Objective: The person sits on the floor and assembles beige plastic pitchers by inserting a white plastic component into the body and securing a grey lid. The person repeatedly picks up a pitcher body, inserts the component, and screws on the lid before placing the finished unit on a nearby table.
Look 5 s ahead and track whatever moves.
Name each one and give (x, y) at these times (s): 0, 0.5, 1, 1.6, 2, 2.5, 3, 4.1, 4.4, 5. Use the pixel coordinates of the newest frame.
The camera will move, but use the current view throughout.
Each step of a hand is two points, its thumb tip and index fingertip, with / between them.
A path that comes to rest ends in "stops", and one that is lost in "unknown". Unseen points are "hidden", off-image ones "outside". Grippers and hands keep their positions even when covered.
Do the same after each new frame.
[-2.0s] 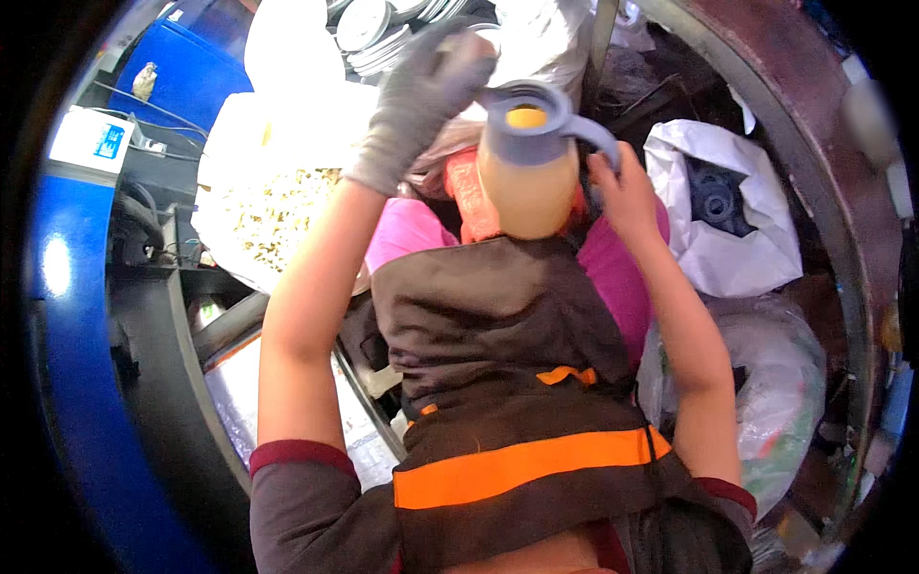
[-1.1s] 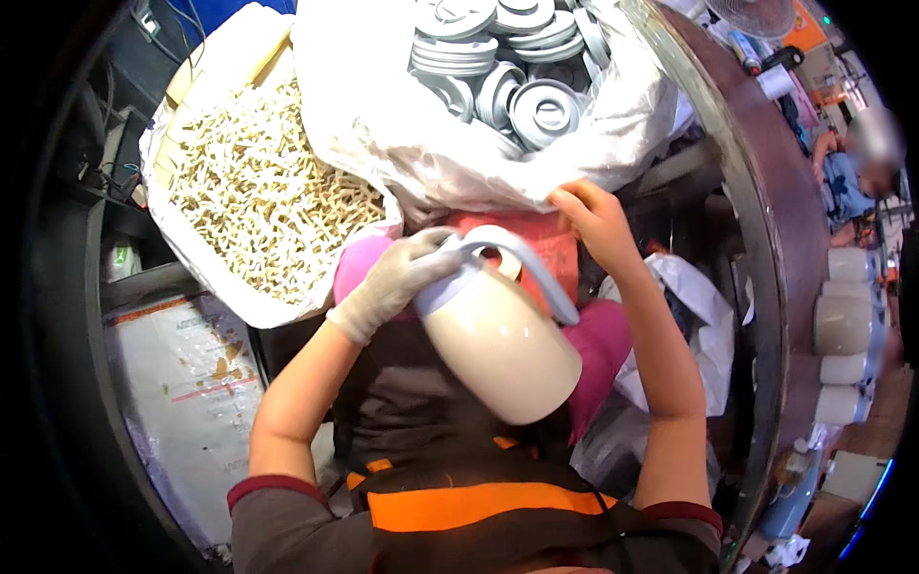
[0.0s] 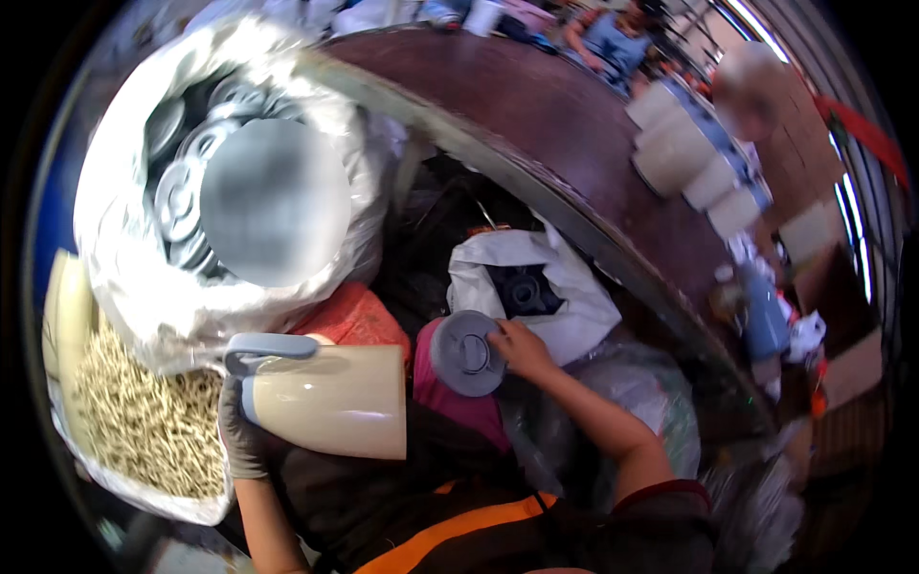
beige pitcher with grey handle: (324, 399) (312, 376) (371, 391) (375, 412) (380, 400) (391, 395) (432, 493) (565, 74) hidden hidden
grey round base cap: (468, 353) (470, 358) (471, 371) (471, 410) (461, 377) (458, 366) hidden hidden hidden hidden
beige pitcher body: outside outside outside outside outside outside outside outside outside (209, 570)
beige plastic sprue: hidden hidden hidden hidden hidden hidden hidden hidden outside (199, 572)
left hand: (229, 376)/(253, 359) (205, 392)/(223, 371) (245, 397)/(267, 375) (259, 408)/(277, 386) (236, 426)/(260, 389) (260, 415)/(286, 391) (327, 440)/(330, 419) (347, 472)/(345, 464) (170, 538)/(166, 541) outside/(176, 564)
right hand: (498, 333)/(495, 328) (470, 378)/(482, 340) (478, 389)/(477, 333) (473, 440)/(467, 375) (526, 378)/(505, 304) (460, 364)/(445, 321) (423, 471)/(404, 465) (526, 256)/(533, 224) (469, 300)/(461, 280) (413, 337)/(402, 326)

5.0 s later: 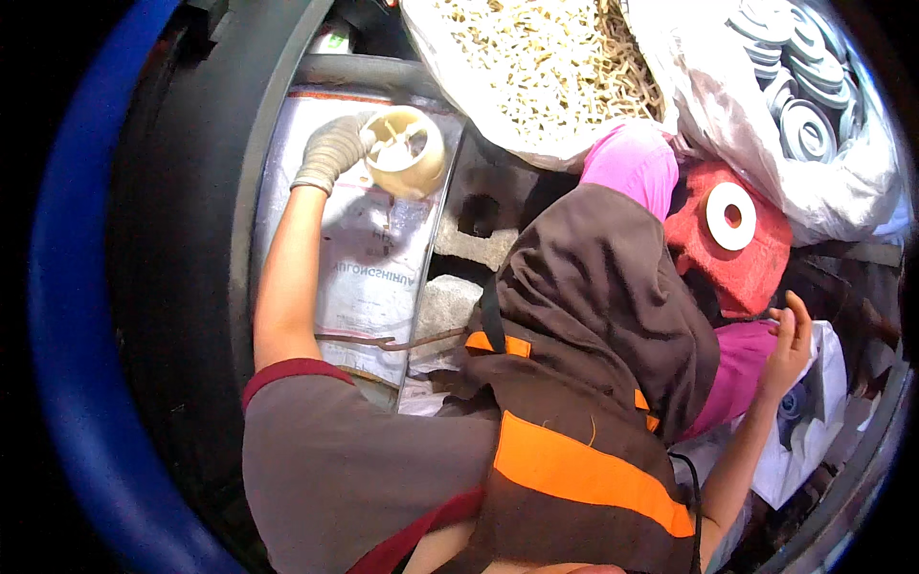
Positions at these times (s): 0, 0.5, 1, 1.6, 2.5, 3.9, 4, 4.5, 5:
beige pitcher body: (405, 152) (790, 227) (668, 397) (694, 378) (698, 411) (656, 367) (655, 369) (667, 390) (663, 396)
beige plastic sprue: (398, 141) (782, 211) (715, 316) hidden hidden hidden hidden hidden hidden
grey pitcher top with spout and handle: hidden hidden hidden hidden hidden (725, 290) (724, 294) (711, 316) (715, 324)
left hand: (372, 132)/(376, 118) (704, 203)/(665, 177) (692, 367)/(687, 331) (698, 285)/(686, 277) (701, 293)/(707, 290) (705, 221)/(713, 267) (705, 222)/(712, 269) (721, 318)/(721, 311) (722, 341)/(721, 321)
right hand: (788, 314)/(790, 297) (688, 256)/(818, 225) (685, 384)/(718, 338) (757, 366)/(764, 354) (622, 444)/(622, 444) (770, 340)/(755, 319) (767, 341)/(754, 320) (747, 353)/(742, 336) (753, 352)/(729, 339)

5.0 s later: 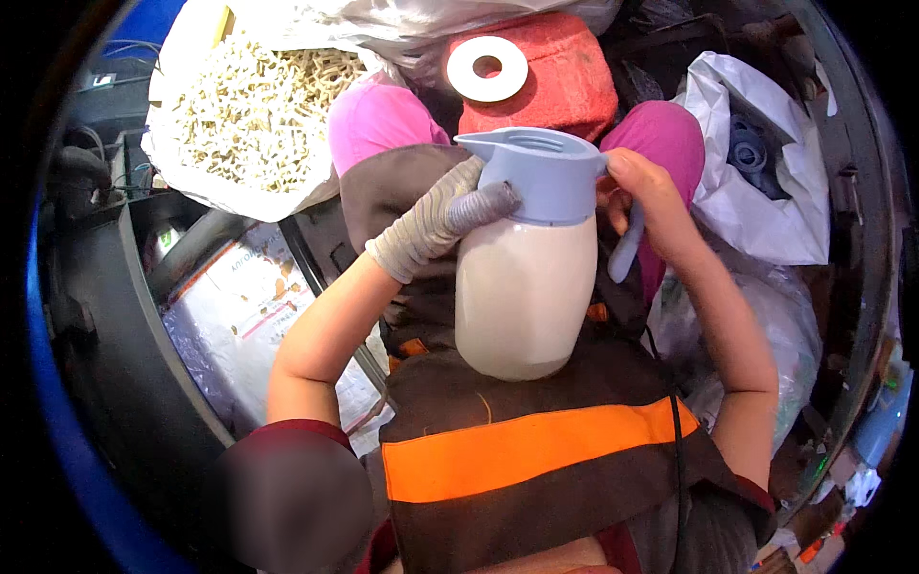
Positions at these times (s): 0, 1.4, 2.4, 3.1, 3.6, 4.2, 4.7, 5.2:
white ring-shaped block: (487, 69) outside outside outside hidden hidden (469, 72) (469, 72)
beige pitcher body: (524, 296) (538, 98) (531, 91) (584, 106) (547, 118) (450, 79) (440, 4) (493, 54)
grey pitcher top with spout and handle: (537, 174) (543, 54) (517, 42) (655, 1) (471, 42) (313, 64) (339, 70) (379, 94)
left hand: (522, 192)/(544, 164) (600, 12)/outside outside outside (487, 48)/(479, 34) (294, 76)/(346, 47) (307, 66)/(343, 43) (350, 74)/(385, 61)
right hand: (616, 156)/(587, 167) (598, 103)/(616, 90) (595, 97)/(610, 70) (689, 91)/(671, 97) (567, 34)/(572, 49) outside outside (632, 88)/(643, 60)

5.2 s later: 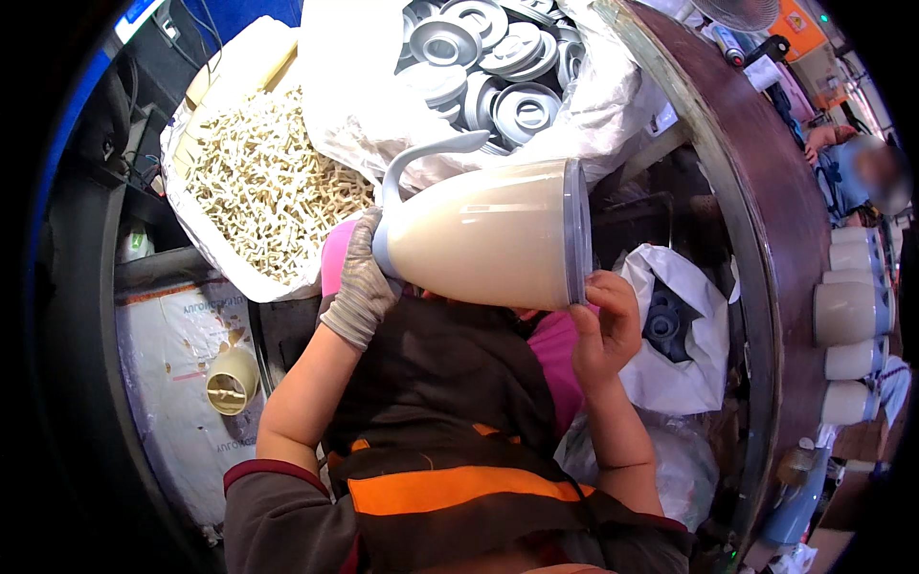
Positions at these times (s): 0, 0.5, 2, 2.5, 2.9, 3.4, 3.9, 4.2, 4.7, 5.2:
beige pitcher body: (481, 237) (492, 278) (492, 294) (732, 270) (823, 237) hidden hidden hidden hidden hidden
grey pitcher top with spout and handle: (386, 238) (398, 249) (380, 247) (839, 208) (875, 236) hidden hidden hidden hidden hidden
grey round base cap: (577, 232) (592, 297) (591, 332) (630, 335) hidden hidden hidden hidden hidden hidden
beige pitcher body: (233, 382) (233, 382) (233, 382) (233, 382) (233, 382) (243, 374) (164, 278) (353, 274) (457, 407) (441, 400)
beige plastic sprue: (225, 392) (225, 392) (225, 392) (225, 392) (225, 392) (242, 368) (150, 284) (239, 306) (439, 381) hidden
left hand: (371, 211)/(399, 210) (388, 221)/(418, 218) (357, 223)/(395, 220) (396, 220)/(423, 217) (394, 248)/(415, 251) (229, 362)/(219, 356) (144, 303)/(129, 278) (286, 294)/(284, 236) (444, 414)/(441, 384) (285, 185)/(254, 163)
right hand: (573, 305)/(586, 291) (587, 344)/(611, 268) (623, 307)/(596, 318) (824, 390)/(785, 354) (832, 271)/(832, 269) (663, 250)/(651, 236) (524, 277)/(519, 250) (376, 333)/(415, 261) (503, 405)/(496, 309) (486, 390)/(508, 369)

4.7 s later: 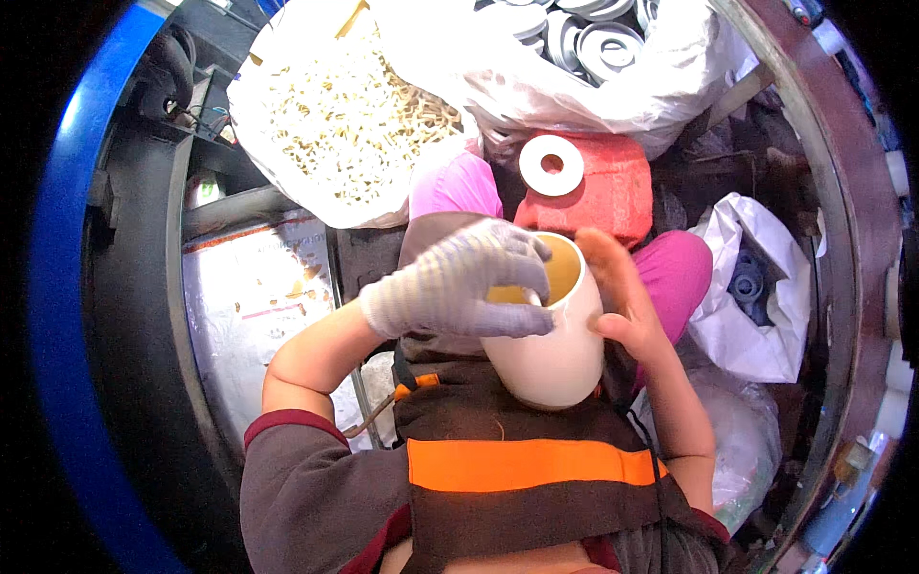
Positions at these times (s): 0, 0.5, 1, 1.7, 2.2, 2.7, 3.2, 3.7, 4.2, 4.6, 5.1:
beige pitcher body: (546, 330) (527, 325) (553, 319) (565, 327) (563, 333) (579, 341) (529, 323) (533, 325) (539, 338) (541, 344) (542, 349)
grey pitcher top with spout and handle: hidden hidden hidden hidden (641, 416) (672, 267) (635, 211) (589, 213) (579, 242) (577, 255) (564, 257)
left hand: (533, 332)/(532, 299) (367, 110)/(333, 93) (525, 211)/(547, 226) (535, 227)/(564, 227) (547, 250)/(572, 252) (643, 282)/(665, 270) (548, 239)/(577, 240) (532, 179)/(569, 195) (516, 195)/(568, 223) (537, 242)/(572, 243) (535, 252)/(562, 244)
right hand: (597, 327)/(590, 231) (578, 313)/(601, 294) (671, 396)/(665, 413) (624, 450)/(627, 457) (662, 397)/(657, 399) (650, 152)/(659, 176) (675, 248)/(682, 225) (650, 230)/(632, 220) (629, 249)/(618, 241) (625, 262)/(618, 250) (612, 264)/(609, 248)

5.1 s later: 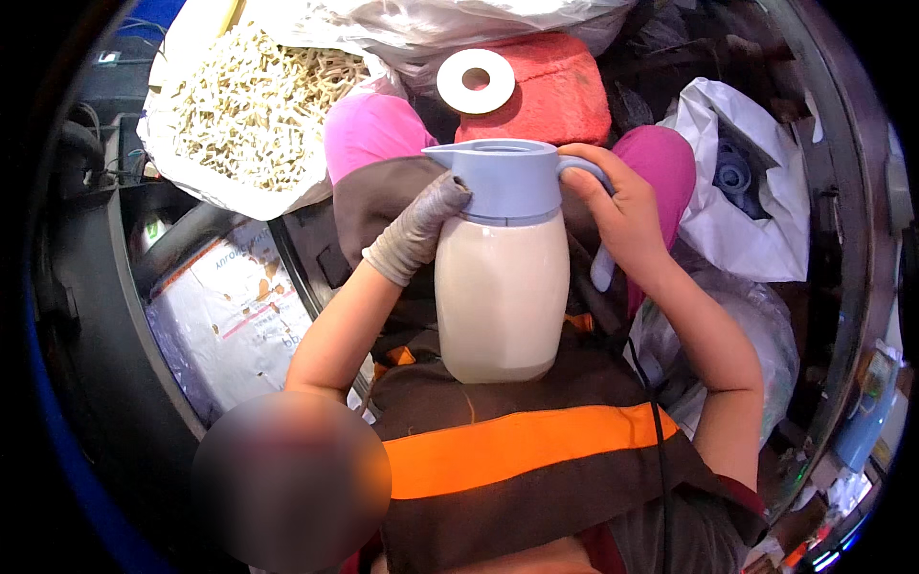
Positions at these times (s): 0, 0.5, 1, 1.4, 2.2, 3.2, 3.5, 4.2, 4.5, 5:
white ring-shaped block: (475, 80) (475, 80) (485, 72) outside hidden (483, 71) (483, 71) (483, 71) hidden hidden
beige pitcher body: (501, 298) (510, 316) (609, 183) (531, 89) (531, 93) (581, 140) (482, 92) (354, 56) (392, 58) (409, 86)
grey pitcher top with spout and handle: (507, 179) (523, 203) (715, 108) (537, 26) (508, 18) (566, 34) (389, 48) (252, 128) (287, 122) (299, 128)
grey round base cap: hidden hidden hidden hidden hidden hidden hidden outside outside (549, 42)
left hand: (464, 183)/(505, 164) (447, 142)/(512, 163) (510, 94)/(494, 42) outside unknown
right hand: (569, 175)/(562, 157) (594, 185)/(595, 220) (790, 170)/(765, 189) (587, 60)/(584, 49) (591, 96)/(612, 87) (658, 66)/(647, 76) outside outside (537, 62)/(549, 36) (577, 150)/(587, 105)

